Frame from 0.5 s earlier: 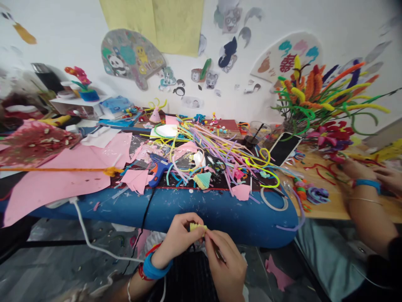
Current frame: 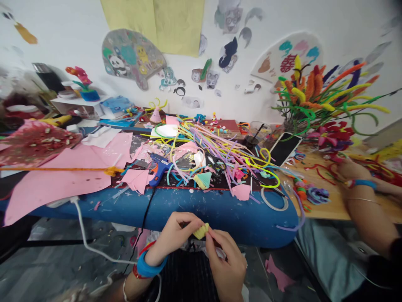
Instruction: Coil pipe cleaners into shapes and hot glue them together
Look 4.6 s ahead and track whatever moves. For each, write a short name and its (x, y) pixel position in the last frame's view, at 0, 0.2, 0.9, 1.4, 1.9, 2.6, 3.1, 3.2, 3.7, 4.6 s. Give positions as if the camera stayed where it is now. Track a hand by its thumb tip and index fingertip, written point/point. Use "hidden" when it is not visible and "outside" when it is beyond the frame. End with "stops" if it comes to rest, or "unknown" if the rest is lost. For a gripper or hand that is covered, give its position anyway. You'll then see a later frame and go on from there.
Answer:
small yellow coiled pipe cleaner: (201, 232) (199, 235) (197, 239) (202, 223) (200, 221) (198, 229) (197, 233) (197, 233) (196, 236) (196, 225)
left hand: (204, 223)/(205, 232) (206, 225)/(207, 228) (205, 229)/(204, 232) (209, 226)/(208, 221) (208, 222)/(206, 224) (207, 234)/(204, 236) (205, 241)/(203, 242) (205, 242)/(203, 242) (207, 247)/(204, 247) (204, 225)/(202, 227)
right hand: (211, 237)/(205, 234) (210, 237)/(205, 235) (207, 236)/(202, 238) (213, 232)/(210, 229) (210, 234)/(204, 228) (207, 238)/(205, 244) (210, 242)/(207, 245) (210, 243)/(206, 247) (208, 242)/(208, 244) (209, 238)/(202, 232)

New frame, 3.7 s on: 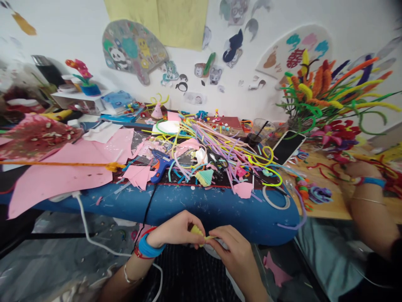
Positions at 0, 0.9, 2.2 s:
small yellow coiled pipe cleaner: (198, 232) (197, 221) (196, 225)
left hand: (209, 243)/(206, 243) (206, 221)/(203, 224) (207, 227)/(203, 231)
right hand: (209, 238)/(209, 240) (210, 235)/(204, 229) (210, 235)/(204, 238)

